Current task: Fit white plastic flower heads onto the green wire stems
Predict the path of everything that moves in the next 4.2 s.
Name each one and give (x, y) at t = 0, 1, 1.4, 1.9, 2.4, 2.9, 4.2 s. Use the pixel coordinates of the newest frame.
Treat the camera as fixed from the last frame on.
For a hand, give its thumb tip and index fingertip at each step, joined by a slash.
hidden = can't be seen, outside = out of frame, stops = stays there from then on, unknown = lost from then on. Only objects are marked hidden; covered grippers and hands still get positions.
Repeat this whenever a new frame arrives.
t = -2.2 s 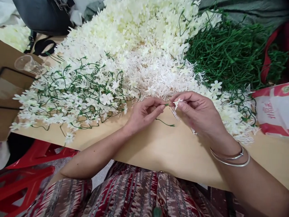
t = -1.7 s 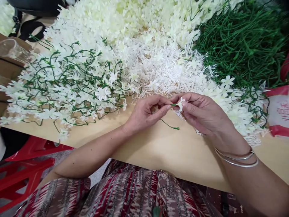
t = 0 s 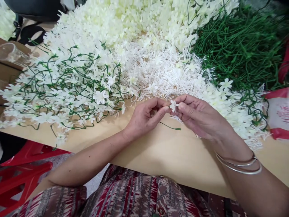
green forked wire stem: (163, 123) (154, 130) stops
white plastic flower head: (173, 106) (168, 96) (172, 108) (169, 106) (167, 100) (172, 106) (185, 101)
left hand: (173, 109)/(168, 111) (166, 101)/(163, 100) (165, 111)/(163, 112) (167, 106)/(172, 103) (171, 97)/(165, 102) (178, 106)/(172, 108) (179, 114)/(179, 102)
right hand: (176, 105)/(175, 105) (167, 110)/(169, 107) (173, 108)/(170, 111) (176, 109)/(178, 111) (184, 102)/(187, 105) (174, 109)/(181, 112) (187, 99)/(188, 99)

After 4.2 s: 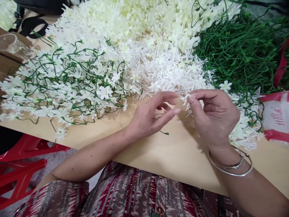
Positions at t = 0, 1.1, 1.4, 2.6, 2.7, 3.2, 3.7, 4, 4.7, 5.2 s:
green forked wire stem: (162, 131) (172, 117) (170, 106) (168, 106) (169, 107) (171, 107) (171, 108) (171, 109) (169, 110) (162, 116)
white plastic flower head: (186, 99) (193, 96) (184, 105) (182, 101) (182, 102) (179, 104) (178, 105) (176, 105) (173, 106) (173, 98)
left hand: (180, 111)/(180, 100) (174, 119)/(174, 119) (170, 106)/(173, 111) (171, 106)/(169, 112) (171, 107)/(170, 114) (172, 108)/(170, 115) (172, 108)/(169, 116) (172, 110)/(170, 117) (170, 110)/(168, 118) (170, 103)/(171, 111)
right hand: (188, 98)/(189, 98) (190, 95)/(193, 92) (183, 104)/(185, 101) (179, 101)/(182, 103) (178, 103)/(182, 104) (176, 105)/(179, 105) (172, 108)/(178, 107) (172, 108)/(176, 109) (169, 107)/(173, 110) (184, 99)/(178, 99)

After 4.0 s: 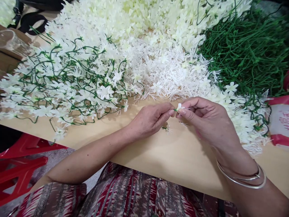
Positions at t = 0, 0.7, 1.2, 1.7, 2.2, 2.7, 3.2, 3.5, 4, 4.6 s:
green forked wire stem: (174, 111) (171, 112) (165, 118) hidden hidden hidden hidden hidden hidden hidden
white plastic flower head: (180, 107) (176, 108) (176, 100) hidden hidden hidden hidden hidden hidden hidden
white plastic flower head: hidden hidden hidden hidden (155, 90) (174, 98) (178, 106) (178, 107) (179, 105) (183, 100)
white plastic stamen: (183, 124) (183, 124) (183, 124) (183, 124) (183, 124) (182, 124) (182, 105) (182, 105) (180, 105) (187, 99)
left hand: (175, 112)/(172, 119) (173, 112)/(170, 120) (173, 105)/(174, 113) (144, 74)/(166, 73) (155, 93)/(159, 88) (176, 99)/(172, 95) (182, 107)/(181, 105) (182, 106)/(181, 103) (179, 109)/(177, 98) (171, 100)/(169, 91)
right hand: (175, 110)/(179, 111) (172, 109)/(176, 112) (188, 102)/(181, 101) (185, 99)/(180, 100) (180, 105)/(178, 105) (182, 120)/(187, 128) (181, 108)/(183, 108) (178, 109)/(187, 106) (177, 107)/(180, 105) (184, 101)/(186, 103)

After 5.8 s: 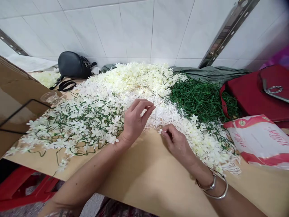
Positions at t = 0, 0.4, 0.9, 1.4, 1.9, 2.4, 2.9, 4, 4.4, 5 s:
white plastic flower head: (160, 131) (167, 126) (173, 126) (168, 130) (168, 130) (167, 131) (167, 131) (169, 129) (169, 128) (166, 130)
green forked wire stem: (154, 104) (153, 126) (149, 135) (153, 140) (152, 140) (152, 140) (153, 143) (157, 143) stops
left hand: (154, 107)/(153, 109) (151, 112)/(152, 114) (159, 122)/(160, 122) (164, 129)/(165, 128) (164, 130)/(165, 131) (164, 130)/(165, 131) (165, 132)/(164, 134) stops
right hand: (164, 132)/(164, 136) (169, 127)/(169, 127) (172, 124)/(173, 124) (166, 129)/(168, 129) (166, 129)/(168, 130) (165, 131)/(167, 132) (165, 129)/(168, 132) (167, 127)/(169, 129) (167, 128)/(170, 129) (165, 129)/(168, 131)

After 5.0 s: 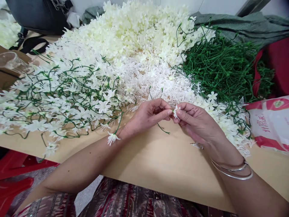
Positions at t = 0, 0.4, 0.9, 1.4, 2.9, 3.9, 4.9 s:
white plastic flower head: (176, 112) (174, 113) (175, 112) (175, 108) (177, 110) (173, 109) (178, 124)
green forked wire stem: (159, 125) (158, 125) (159, 125) (160, 123) (162, 124) (163, 123) (161, 132)
left hand: (179, 113)/(170, 115) (180, 113)/(174, 116) (178, 113)/(173, 115) (177, 110)/(170, 112) (177, 111)/(172, 115) (174, 110)/(169, 114) (147, 121)/(148, 123)
right hand: (175, 111)/(176, 112) (173, 111)/(175, 116) (174, 109)/(175, 112) (176, 106)/(175, 111) (176, 109)/(178, 110) (172, 107)/(175, 110) (192, 102)/(189, 103)

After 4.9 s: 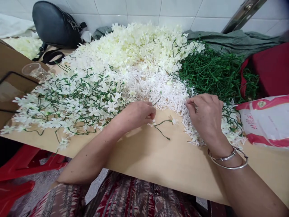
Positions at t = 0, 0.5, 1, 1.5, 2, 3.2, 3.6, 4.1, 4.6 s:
white plastic flower head: (173, 121) (173, 121) (173, 121) (173, 121) (173, 121) (176, 124) (170, 129) stops
green forked wire stem: (159, 127) (159, 127) (159, 127) (159, 127) (159, 127) (168, 117) (160, 121) stops
white plastic flower head: (152, 122) (167, 104) (170, 106) (172, 107) (175, 108) (188, 100) (178, 110) (175, 113) (174, 114)
left hand: (148, 120)/(149, 121) (169, 107)/(168, 104) (178, 107)/(170, 108) (178, 108)/(173, 106) (172, 110)/(174, 111) (178, 116)/(175, 117) (176, 111)/(169, 113) (178, 113)/(170, 115) (177, 115)/(169, 117)
right hand: (188, 103)/(185, 104) (184, 100)/(189, 99) (176, 108)/(182, 112) (176, 112)/(174, 118) (175, 108)/(178, 98) (186, 101)/(188, 101) (176, 110)/(175, 110) (173, 114)/(175, 114) (171, 114)/(175, 114)

